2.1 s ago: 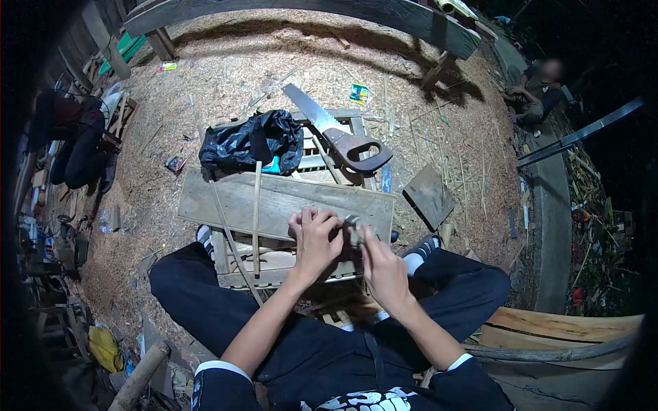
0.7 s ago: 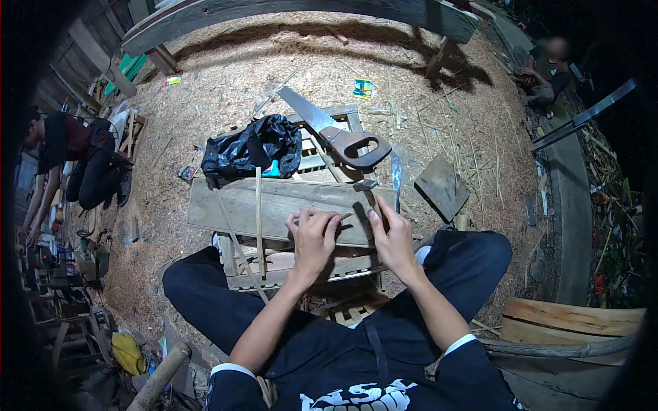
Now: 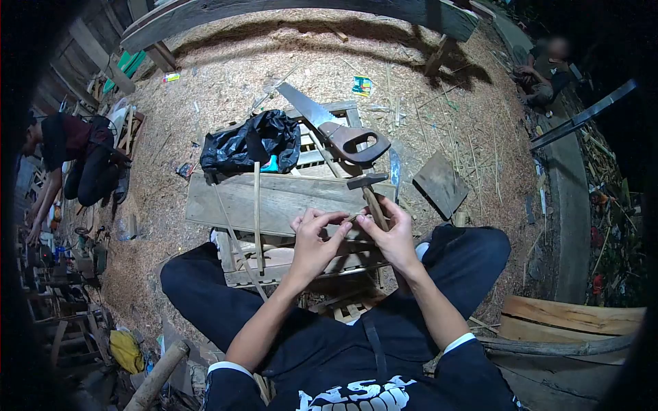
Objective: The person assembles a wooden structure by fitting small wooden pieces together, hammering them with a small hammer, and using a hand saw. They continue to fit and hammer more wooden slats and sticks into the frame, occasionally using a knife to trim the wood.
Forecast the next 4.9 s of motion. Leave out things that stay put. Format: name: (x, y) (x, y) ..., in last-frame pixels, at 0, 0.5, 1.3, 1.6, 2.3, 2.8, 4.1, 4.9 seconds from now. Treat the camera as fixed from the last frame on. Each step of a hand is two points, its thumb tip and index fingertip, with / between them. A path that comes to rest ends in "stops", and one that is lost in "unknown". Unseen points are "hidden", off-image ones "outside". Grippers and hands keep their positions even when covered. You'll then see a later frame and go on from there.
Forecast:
small hammer with wooden handle: (373, 202) (396, 200) (391, 206) (389, 206) stops
left hand: (349, 224)/(345, 214) (356, 240)/(355, 233) (346, 230)/(340, 217) (352, 230)/(351, 217) (356, 230)/(353, 222) stops
right hand: (359, 213)/(363, 198) (385, 204)/(388, 196) (382, 210)/(389, 201) (380, 211)/(389, 201) (381, 213)/(389, 204) stops

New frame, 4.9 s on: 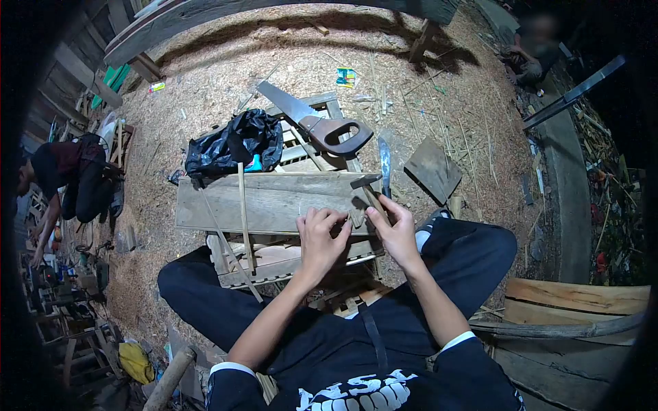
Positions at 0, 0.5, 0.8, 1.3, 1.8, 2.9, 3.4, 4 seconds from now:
small hammer with wooden handle: (374, 200) (373, 211) (372, 230) (368, 230) (370, 225) (362, 233) (375, 238) (377, 240)
right hand: (368, 206)/(375, 197) (371, 220)/(379, 205) (368, 239)/(375, 222) (366, 241)/(369, 220) (372, 233)/(375, 213) (365, 248)/(364, 222) (367, 247)/(372, 220) (370, 248)/(372, 224)

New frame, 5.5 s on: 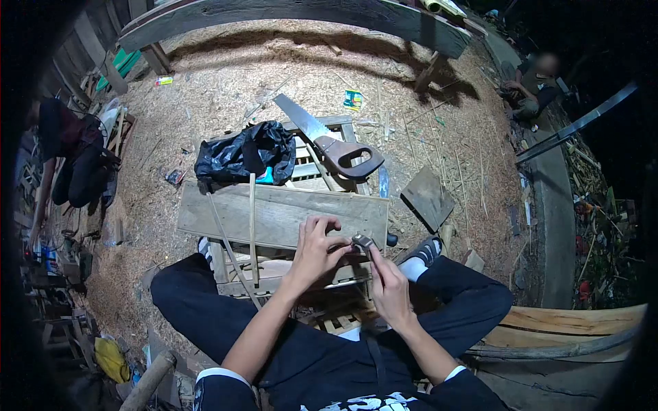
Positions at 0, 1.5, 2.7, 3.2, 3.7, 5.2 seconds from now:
small hammer with wooden handle: (367, 251) (365, 250) (369, 245) (362, 248) (375, 245) (381, 242)
right hand: (373, 264)/(371, 242) (373, 266)/(368, 240) (376, 262)/(370, 235) (372, 266)/(364, 240) (378, 261)/(377, 233) (383, 253)/(384, 233)

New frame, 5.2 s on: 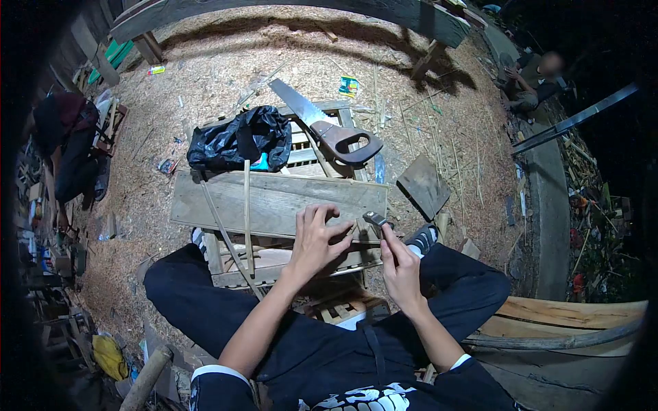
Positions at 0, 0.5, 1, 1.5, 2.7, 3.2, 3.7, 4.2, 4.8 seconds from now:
small hammer with wooden handle: (380, 229) (369, 237) (372, 233) (378, 233) (366, 232) (365, 231) (375, 216) (382, 197) (389, 197)
right hand: (383, 241)/(384, 220) (372, 250)/(369, 226) (374, 248)/(373, 222) (380, 247)/(379, 219) (373, 246)/(370, 220) (371, 246)/(368, 219) (382, 227)/(380, 206) (387, 204)/(386, 186) (390, 204)/(391, 190)

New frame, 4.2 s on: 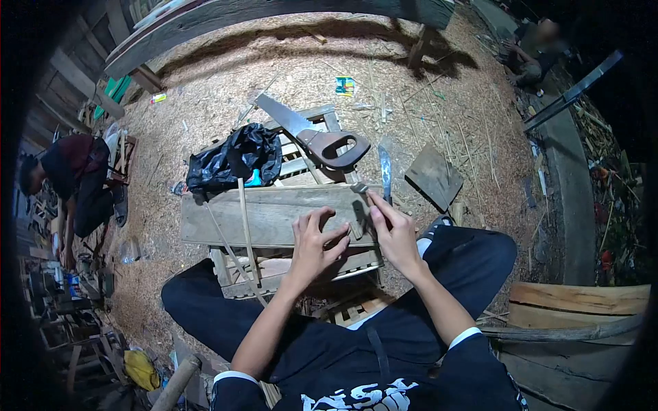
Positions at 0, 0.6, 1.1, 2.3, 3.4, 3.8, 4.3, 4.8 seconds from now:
small hammer with wooden handle: (368, 199) (378, 198) (387, 208) (380, 199) (378, 203) (360, 228) (358, 235) (365, 231)
left hand: (347, 239)/(346, 225) (342, 244)/(343, 226) (342, 241)/(345, 225) (340, 243)/(340, 226) (334, 247)/(332, 228) (336, 242)/(330, 220) (339, 241)/(328, 218) (341, 243)/(339, 229)
right hand: (374, 206)/(372, 188) (379, 205)/(380, 190) (381, 210)/(387, 192) (373, 199)/(380, 181) (374, 206)/(378, 187) (367, 236)/(365, 214) (365, 246)/(364, 225) (371, 240)/(371, 220)

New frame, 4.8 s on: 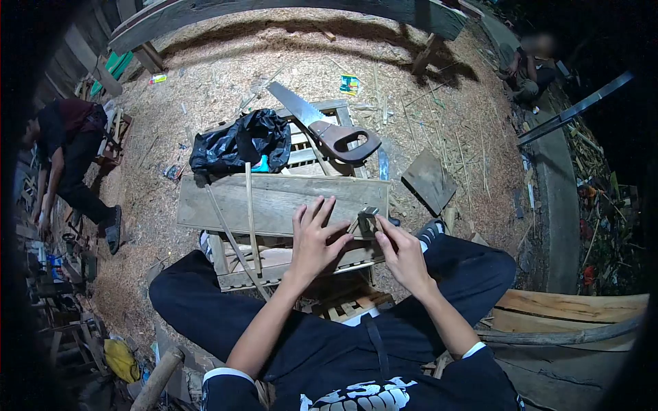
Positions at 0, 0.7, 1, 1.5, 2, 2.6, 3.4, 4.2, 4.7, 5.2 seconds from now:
small hammer with wooden handle: (374, 224) (375, 200) (377, 201) (374, 209) (373, 208) (374, 210) (390, 224) (368, 226) (367, 225) (372, 220)
left hand: (348, 235)/(347, 221) (353, 234)/(352, 225) (356, 241)/(358, 229) (342, 233)/(348, 221) (345, 227)/(342, 220) (344, 231)/(343, 218) (328, 221)/(330, 211) stops
right hand: (380, 233)/(380, 214) (378, 210)/(378, 191) (380, 210)/(381, 190) (375, 214)/(376, 199) (374, 215)/(375, 199) (377, 218)/(378, 203) (389, 235)/(390, 212) (374, 239)/(373, 214) (371, 240)/(371, 218) (375, 235)/(378, 209)

